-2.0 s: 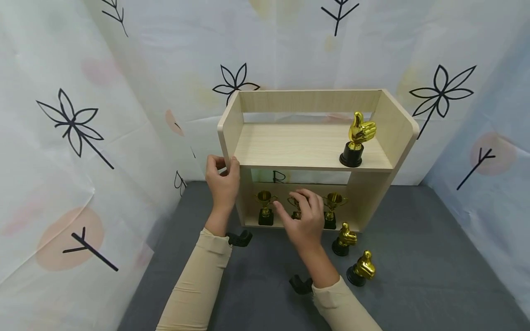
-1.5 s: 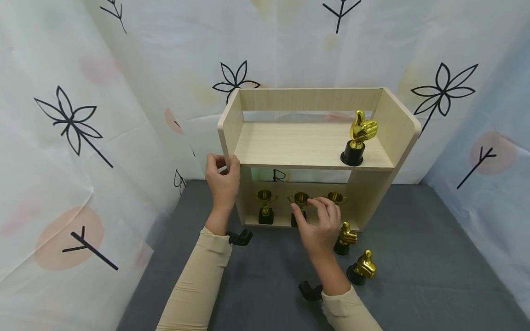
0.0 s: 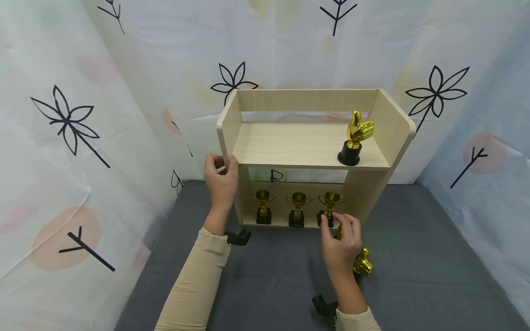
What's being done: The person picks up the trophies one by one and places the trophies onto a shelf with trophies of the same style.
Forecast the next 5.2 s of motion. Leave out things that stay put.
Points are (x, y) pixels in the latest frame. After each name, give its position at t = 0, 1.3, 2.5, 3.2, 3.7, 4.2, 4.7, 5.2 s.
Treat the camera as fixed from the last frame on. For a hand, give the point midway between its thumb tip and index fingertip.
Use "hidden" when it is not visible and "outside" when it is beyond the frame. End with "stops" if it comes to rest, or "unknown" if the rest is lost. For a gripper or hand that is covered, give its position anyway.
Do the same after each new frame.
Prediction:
right hand: (328, 216) (342, 221) (354, 237) (357, 251) (361, 254) (361, 253) (361, 255) (362, 259)

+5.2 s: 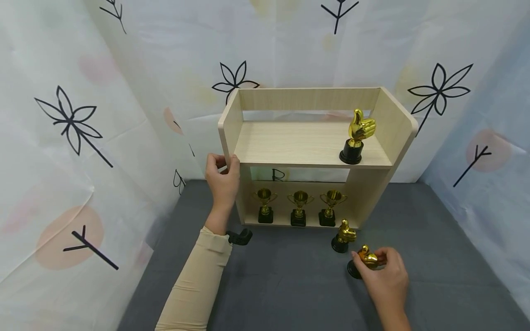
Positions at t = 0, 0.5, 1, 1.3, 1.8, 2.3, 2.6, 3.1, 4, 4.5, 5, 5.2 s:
gold thumbs-up trophy with black base: (364, 261) (365, 261) (367, 260) (369, 260) (371, 259) (374, 256) (374, 255) (374, 252) (375, 246) (370, 239) (366, 236) (366, 235)
right hand: (364, 258) (367, 256) (369, 255) (371, 254) (373, 252) (378, 249) (379, 249) (379, 246) (378, 237) (374, 231) (369, 226) (368, 224)

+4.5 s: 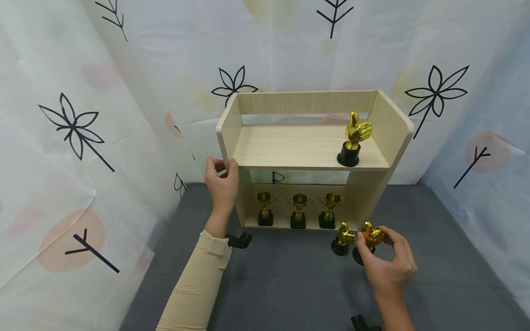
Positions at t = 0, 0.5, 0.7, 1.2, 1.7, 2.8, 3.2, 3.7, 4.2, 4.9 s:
gold thumbs-up trophy with black base: (369, 241) (364, 238) (364, 236) (359, 231) (356, 224) (350, 206) (349, 202) (348, 194) (346, 189) (343, 181)
right hand: (372, 232) (367, 228) (366, 226) (362, 220) (360, 215) (353, 196) (352, 190) (351, 181) (350, 176) (346, 169)

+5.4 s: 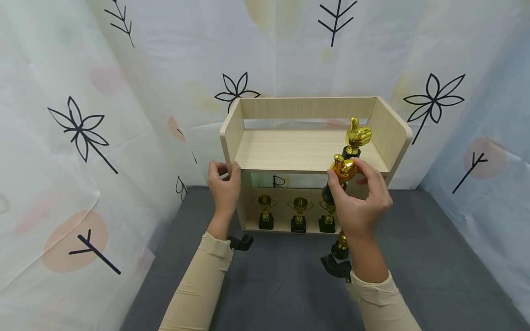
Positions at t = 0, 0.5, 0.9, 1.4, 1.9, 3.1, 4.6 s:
gold thumbs-up trophy with black base: (339, 177) (337, 170) (336, 165) (333, 159) (329, 155) (324, 151) (313, 146)
right hand: (342, 165) (340, 157) (338, 152) (337, 145) (331, 142) (325, 137) (314, 132)

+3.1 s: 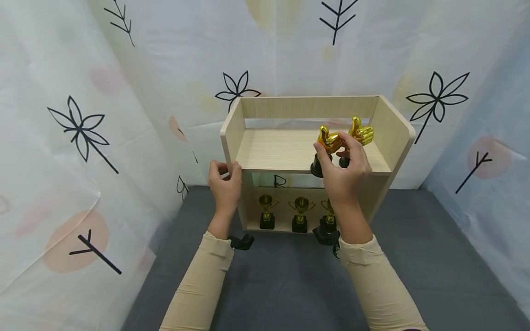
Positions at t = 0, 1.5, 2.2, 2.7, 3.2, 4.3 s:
gold thumbs-up trophy with black base: (325, 151) (314, 145) stops
right hand: (326, 137) (315, 132) (313, 131) (313, 132) stops

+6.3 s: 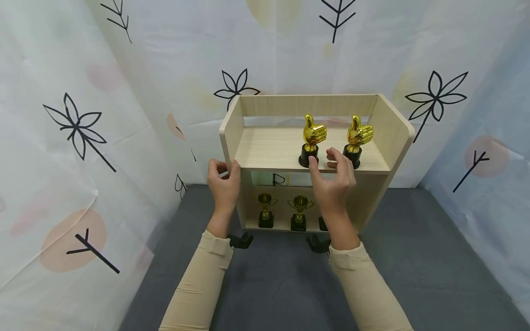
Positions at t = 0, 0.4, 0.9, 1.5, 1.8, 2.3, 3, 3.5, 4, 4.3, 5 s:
right hand: (321, 153) (322, 160) (331, 168) (339, 174) (344, 177) (355, 186) (362, 195) (362, 202) (364, 207) (365, 210) (358, 219)

